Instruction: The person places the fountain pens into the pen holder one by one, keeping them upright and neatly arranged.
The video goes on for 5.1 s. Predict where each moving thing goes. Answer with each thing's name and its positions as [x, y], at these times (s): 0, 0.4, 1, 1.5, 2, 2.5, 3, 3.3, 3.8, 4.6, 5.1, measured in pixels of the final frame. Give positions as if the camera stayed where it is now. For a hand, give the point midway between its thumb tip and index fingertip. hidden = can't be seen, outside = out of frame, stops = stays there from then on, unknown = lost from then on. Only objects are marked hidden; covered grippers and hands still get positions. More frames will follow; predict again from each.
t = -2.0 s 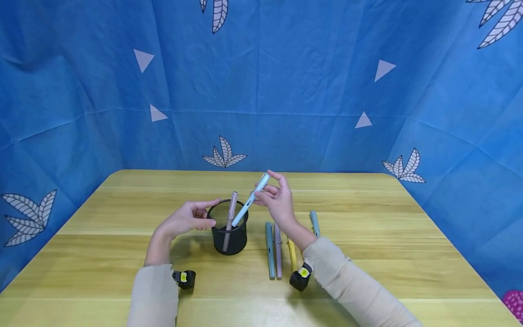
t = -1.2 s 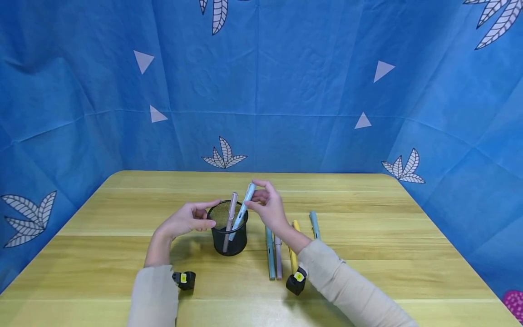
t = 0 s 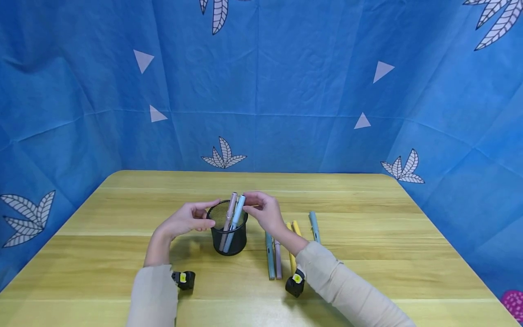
right hand: [246, 200] [247, 199] [254, 200] [263, 201] [275, 199] [284, 201] [290, 202] [295, 204] [300, 205] [312, 208] [314, 212]

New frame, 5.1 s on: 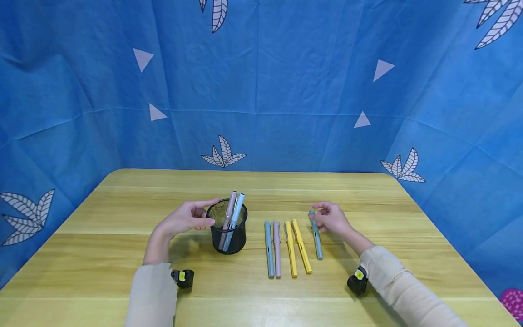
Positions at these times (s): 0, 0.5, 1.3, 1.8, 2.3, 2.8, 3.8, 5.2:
gray-green fountain pen: [316, 235] [316, 235] [319, 235] [319, 234] [318, 235] [316, 233] [310, 224] [300, 217]
right hand: [313, 211] [313, 212] [311, 214] [312, 216] [313, 219] [314, 214] [311, 203] [300, 200]

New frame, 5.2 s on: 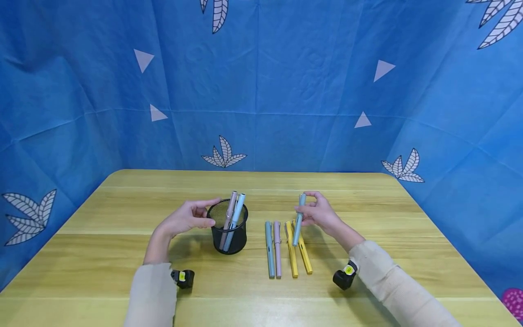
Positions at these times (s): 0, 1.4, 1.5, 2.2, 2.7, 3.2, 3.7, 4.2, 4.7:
gray-green fountain pen: [299, 220] [285, 210] [283, 209] [273, 199] [266, 193] [258, 195] [248, 202] [241, 214] [237, 221]
right hand: [301, 200] [292, 191] [292, 189] [285, 182] [281, 177] [272, 177] [258, 184] [249, 194] [248, 199]

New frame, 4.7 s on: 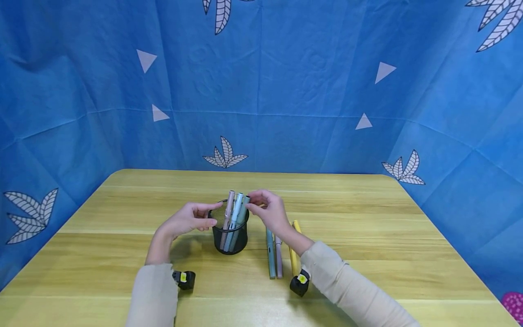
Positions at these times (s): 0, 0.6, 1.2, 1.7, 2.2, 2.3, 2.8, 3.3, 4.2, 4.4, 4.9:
yellow fountain pen: [297, 226] [297, 226] [297, 226] [297, 226] [297, 226] [297, 226] [297, 226] [297, 226] [297, 226] [297, 226] [304, 248]
right hand: [249, 200] [256, 201] [269, 203] [278, 205] [285, 207] [285, 208] [291, 212] [294, 217] [299, 225] stops

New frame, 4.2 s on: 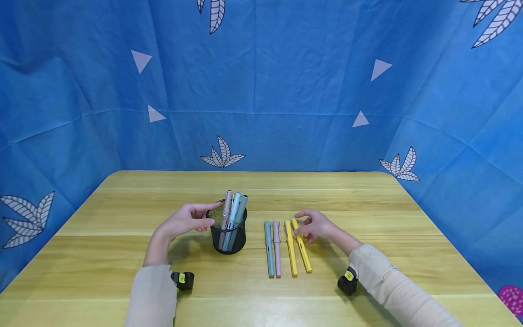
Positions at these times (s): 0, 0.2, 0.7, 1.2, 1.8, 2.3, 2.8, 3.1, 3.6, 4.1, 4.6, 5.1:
yellow fountain pen: [302, 245] [302, 245] [302, 247] [301, 246] [304, 249] [307, 247] [306, 247] [305, 243] [301, 234] [296, 228] [287, 222] [278, 214]
right hand: [297, 223] [297, 224] [297, 224] [298, 225] [299, 227] [301, 224] [300, 224] [301, 220] [298, 213] [296, 206] [291, 198] [286, 192]

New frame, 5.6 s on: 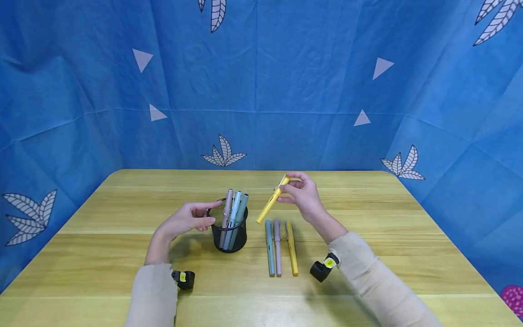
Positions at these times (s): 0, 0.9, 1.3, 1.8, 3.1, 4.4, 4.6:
yellow fountain pen: [273, 199] [262, 195] [255, 197] [248, 204] [238, 219] [235, 222] [235, 222]
right hand: [284, 182] [275, 179] [266, 182] [258, 188] [251, 197] [255, 200] [259, 201]

